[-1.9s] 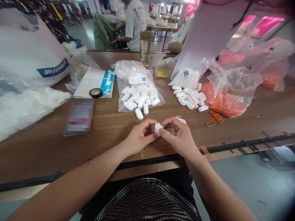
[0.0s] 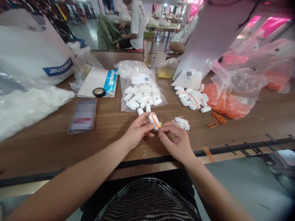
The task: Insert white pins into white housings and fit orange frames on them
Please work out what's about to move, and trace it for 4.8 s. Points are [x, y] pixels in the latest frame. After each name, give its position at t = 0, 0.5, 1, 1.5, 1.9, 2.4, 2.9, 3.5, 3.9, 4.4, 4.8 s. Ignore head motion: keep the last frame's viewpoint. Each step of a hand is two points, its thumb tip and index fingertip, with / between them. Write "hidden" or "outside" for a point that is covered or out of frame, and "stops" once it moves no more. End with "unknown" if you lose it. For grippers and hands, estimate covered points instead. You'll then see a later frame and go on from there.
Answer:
white housing with orange frame: [155, 121] [156, 122] [157, 123] [160, 125] [162, 126] [161, 125] [160, 125] [158, 125] [159, 125] [161, 130] [161, 132]
left hand: [156, 124]/[154, 115] [156, 126]/[157, 113] [157, 128]/[159, 113] [158, 128]/[163, 119] [161, 131]/[166, 121] [159, 129]/[160, 116] [160, 131]/[160, 117] [159, 132]/[158, 115] [158, 133]/[160, 116] [158, 139]/[166, 122] [159, 129]/[165, 124]
right hand: [162, 133]/[159, 134] [163, 129]/[161, 130] [162, 129]/[161, 130] [162, 130]/[160, 126] [162, 131]/[162, 130] [164, 128]/[164, 130] [163, 130]/[163, 127] [161, 132]/[160, 127] [162, 132]/[161, 131] [166, 129]/[165, 129] [164, 130]/[165, 131]

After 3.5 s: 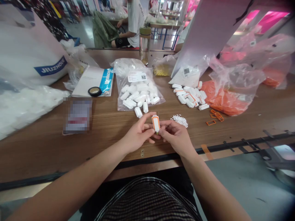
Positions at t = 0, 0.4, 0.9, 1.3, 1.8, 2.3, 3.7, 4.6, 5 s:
white housing with orange frame: [156, 123] [156, 124] [158, 129] [158, 131] [161, 127] [208, 85] hidden hidden hidden
white plastic housing: [138, 112] [138, 112] [138, 112] [138, 112] [138, 112] [138, 112] [139, 118] [143, 123] [142, 125]
left hand: [156, 131]/[156, 114] [156, 132]/[157, 115] [155, 138]/[164, 120] [157, 128]/[162, 122] [157, 137]/[161, 118] [147, 119]/[148, 112] [141, 120]/[141, 117] [138, 120]/[146, 122] [146, 126]/[150, 125]
right hand: [159, 131]/[158, 125] [159, 131]/[159, 130] [163, 128]/[162, 128] [161, 129]/[162, 130] [163, 126]/[165, 121] [205, 88]/[205, 87] [187, 99]/[185, 101] stops

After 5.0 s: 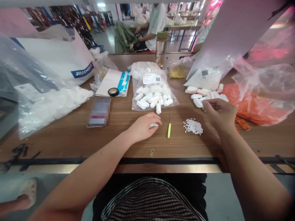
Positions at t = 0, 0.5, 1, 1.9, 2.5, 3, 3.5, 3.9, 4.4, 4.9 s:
white plastic housing: [154, 125] [157, 127] [156, 130] [155, 130] [155, 130] [156, 131] [156, 131] [152, 132] stops
left hand: [158, 127]/[162, 126] [158, 132]/[157, 121] [154, 133]/[157, 130] [154, 134]/[157, 131] [154, 134]/[157, 131] [153, 134]/[154, 131] [156, 136]/[154, 133] [156, 136]/[153, 133] [155, 136]/[153, 130] [154, 136]/[153, 130]
right hand: [204, 102]/[202, 104] [205, 102]/[203, 103] [203, 122]/[203, 124] [211, 125]/[209, 125] [212, 122]/[209, 121] [209, 122]/[210, 124] [190, 119]/[193, 121] [157, 131]/[158, 133] [155, 132]/[157, 134] [157, 134]/[154, 135]

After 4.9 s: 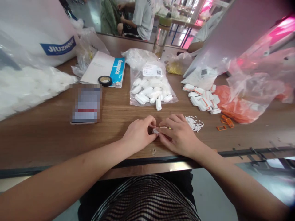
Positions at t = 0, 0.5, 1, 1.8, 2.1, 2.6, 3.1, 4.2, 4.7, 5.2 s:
right hand: [160, 133]/[156, 133] [198, 117]/[197, 117] [199, 115]/[197, 116] [159, 130]/[160, 132] [158, 130]/[159, 131] [162, 132]/[157, 132] [204, 123]/[203, 124] [203, 121]/[204, 125] [160, 129]/[161, 131] [161, 129]/[159, 132]

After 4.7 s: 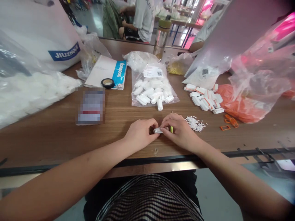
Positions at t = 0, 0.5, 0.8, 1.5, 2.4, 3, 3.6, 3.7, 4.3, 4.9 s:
right hand: [161, 129]/[162, 131] [162, 129]/[161, 132] [162, 132]/[158, 132] [206, 120]/[200, 119] [196, 119]/[195, 120] [160, 129]/[160, 131] [162, 131]/[157, 132] [162, 131]/[157, 132] [208, 122]/[204, 121] [202, 120]/[204, 122]

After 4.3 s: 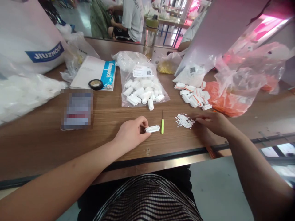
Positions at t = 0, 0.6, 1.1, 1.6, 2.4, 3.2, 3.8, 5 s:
right hand: [198, 119]/[194, 118] [191, 117]/[193, 119] [153, 126]/[153, 129] [154, 129]/[151, 129] [191, 115]/[192, 117] [192, 117]/[191, 117] [166, 122]/[166, 124] [152, 134]/[150, 133]

